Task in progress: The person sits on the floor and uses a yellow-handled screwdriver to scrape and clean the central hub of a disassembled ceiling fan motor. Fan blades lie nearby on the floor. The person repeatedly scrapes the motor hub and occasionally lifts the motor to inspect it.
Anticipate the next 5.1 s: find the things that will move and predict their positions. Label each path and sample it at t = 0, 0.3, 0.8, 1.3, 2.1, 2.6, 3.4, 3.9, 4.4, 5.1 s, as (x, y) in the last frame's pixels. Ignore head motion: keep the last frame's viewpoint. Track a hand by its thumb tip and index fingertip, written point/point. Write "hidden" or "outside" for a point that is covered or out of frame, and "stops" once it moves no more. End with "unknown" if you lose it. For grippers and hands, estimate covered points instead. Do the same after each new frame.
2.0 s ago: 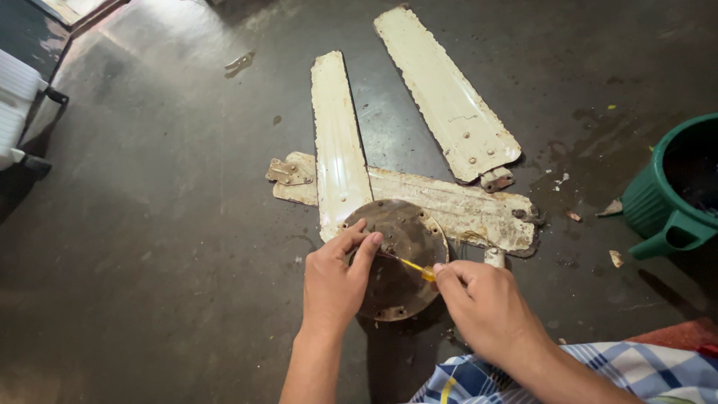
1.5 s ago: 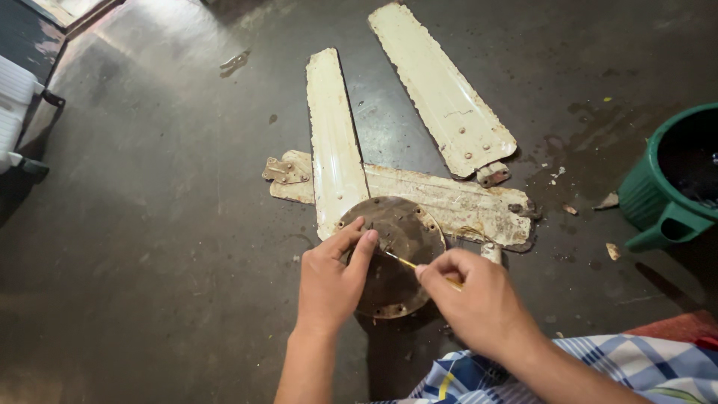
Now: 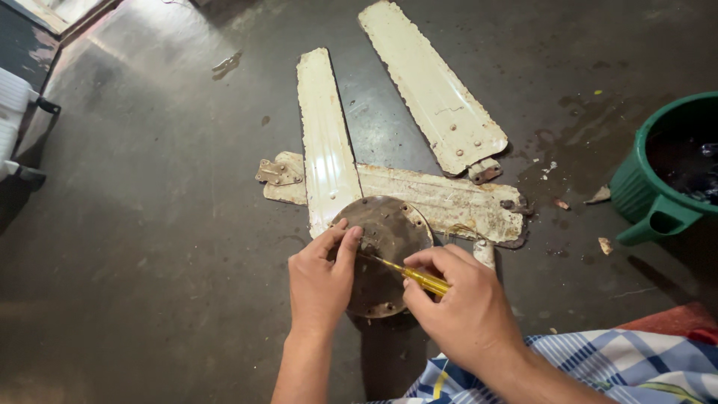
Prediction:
yellow-handled screwdriver: (417, 277) (419, 278) (456, 235) (448, 239) (452, 218) (460, 155) (450, 158) (453, 158) (392, 189) (402, 192)
round rusty ceiling fan motor: (380, 257) (381, 257) (378, 255) (381, 250) (392, 246) (444, 221) (437, 222) (440, 221) (420, 236) (419, 234)
left hand: (357, 231)/(348, 231) (357, 230)/(348, 230) (356, 229)/(348, 227) (359, 225)/(351, 226) (360, 231)/(353, 234) (391, 227)/(398, 232) (392, 236)/(390, 237) (386, 238)/(390, 237) (358, 231)/(384, 249) (402, 246)/(396, 253)
right hand: (411, 283)/(411, 261) (407, 275)/(416, 266) (441, 239)/(448, 232) (434, 241)/(441, 243) (424, 229)/(456, 209) (446, 180)/(469, 148) (436, 180)/(452, 147) (432, 180)/(451, 146) (392, 213)/(394, 177) (399, 217)/(398, 177)

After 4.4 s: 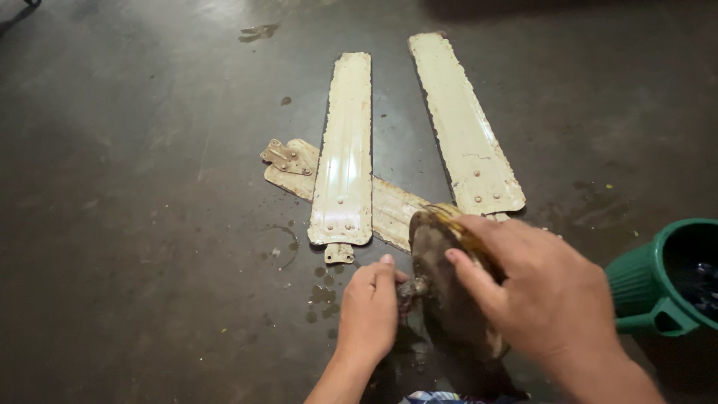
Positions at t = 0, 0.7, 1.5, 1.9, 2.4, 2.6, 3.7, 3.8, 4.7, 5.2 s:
yellow-handled screwdriver: (460, 232) (463, 237) (493, 227) (475, 263) (448, 290) (454, 287) (435, 295) (430, 295) (434, 285) (430, 281)
left hand: (383, 256)/(398, 280) (430, 285)/(411, 288) (434, 324)/(410, 281) (427, 323)/(408, 280) (430, 326)/(409, 281) (430, 324)/(410, 280) (435, 317)/(408, 282) (434, 316)/(407, 283) (432, 323)/(409, 281) (427, 321)/(407, 279)
right hand: (455, 257)/(463, 221) (455, 261)/(461, 221) (483, 236)/(491, 208) (477, 277)/(485, 238) (453, 293)/(455, 252) (455, 286)/(461, 250) (429, 305)/(429, 265) (425, 311)/(422, 267) (446, 293)/(434, 255) (448, 296)/(438, 254)

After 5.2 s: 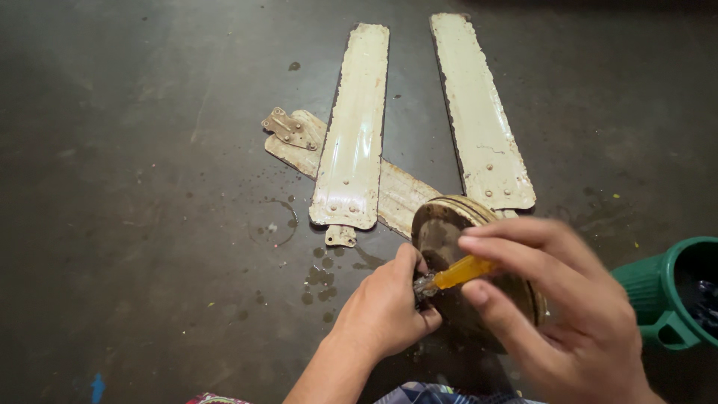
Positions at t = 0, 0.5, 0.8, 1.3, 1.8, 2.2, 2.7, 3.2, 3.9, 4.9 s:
yellow-handled screwdriver: (460, 272) (465, 271) (465, 269) (474, 271) (477, 264) (469, 273) (469, 270) (472, 269) (499, 268) (479, 282)
right hand: (477, 289)/(473, 244) (496, 278)/(491, 244) (496, 278)/(494, 247) (497, 278)/(505, 234) (499, 277)/(497, 233) (483, 288)/(479, 240) (490, 278)/(491, 234) (500, 273)/(503, 233) (525, 260)/(536, 224) (503, 266)/(529, 252)

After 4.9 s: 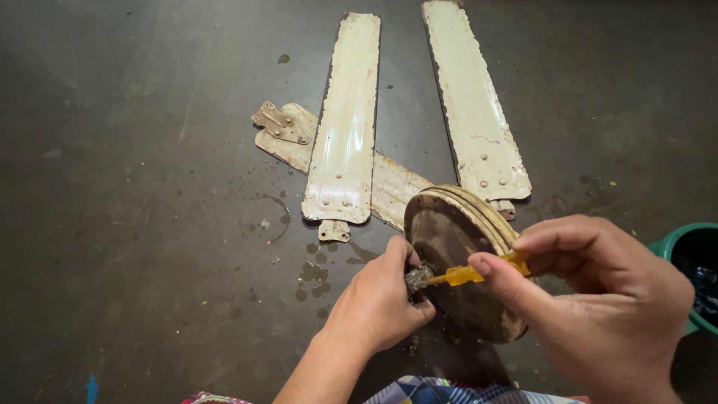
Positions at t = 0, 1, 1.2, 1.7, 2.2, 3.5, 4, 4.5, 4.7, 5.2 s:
yellow-handled screwdriver: (471, 273) (464, 282) (458, 284) (457, 284) (457, 282) (457, 268) (474, 259) (473, 268) (473, 268) (467, 275)
right hand: (495, 256)/(521, 240) (486, 267)/(514, 260) (483, 271)/(513, 260) (470, 268)/(502, 259) (476, 262)/(509, 261) (478, 278)/(477, 233) (515, 252)/(532, 227) (506, 255)/(523, 238) (506, 257)/(521, 244) (499, 264)/(517, 257)

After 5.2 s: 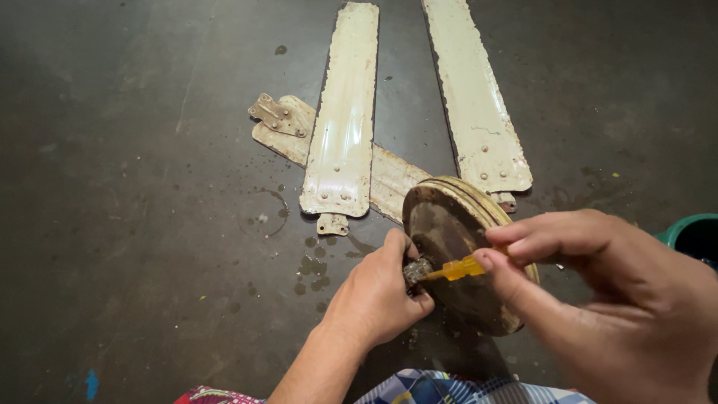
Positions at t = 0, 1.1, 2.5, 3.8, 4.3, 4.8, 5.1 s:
yellow-handled screwdriver: (466, 267) (463, 267) (445, 266) (461, 260) (462, 256) (444, 273) (449, 271)
right hand: (498, 256)/(517, 248) (496, 258)/(515, 250) (467, 272)/(469, 245) (483, 259)/(491, 217) (482, 237)/(512, 215) (454, 278)/(456, 236) (467, 266)/(471, 232)

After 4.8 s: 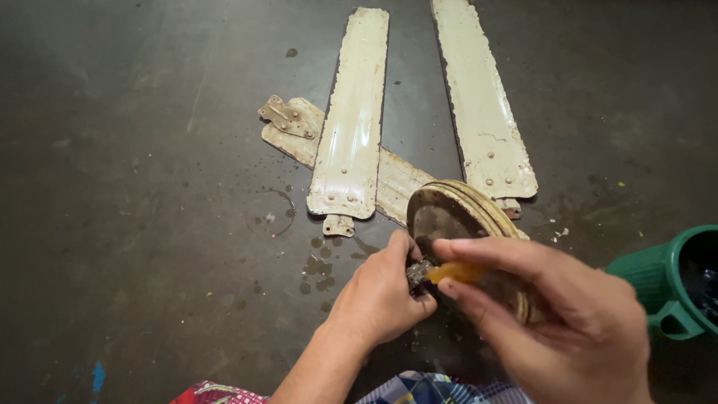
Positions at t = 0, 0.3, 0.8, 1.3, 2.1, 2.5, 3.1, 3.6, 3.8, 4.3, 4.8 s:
yellow-handled screwdriver: (451, 273) (456, 271) (457, 266) (472, 258) (490, 247) (492, 253) (483, 260) (484, 258) (486, 261) (485, 258) (477, 263)
right hand: (461, 279)/(465, 237) (473, 267)/(479, 234) (485, 269)/(482, 240) (476, 271)/(491, 218) (505, 253)/(516, 208) (507, 257)/(514, 212) (502, 262)/(508, 220) (499, 261)/(505, 222) (505, 259)/(511, 221) (503, 263)/(508, 221) (496, 283)/(482, 240)

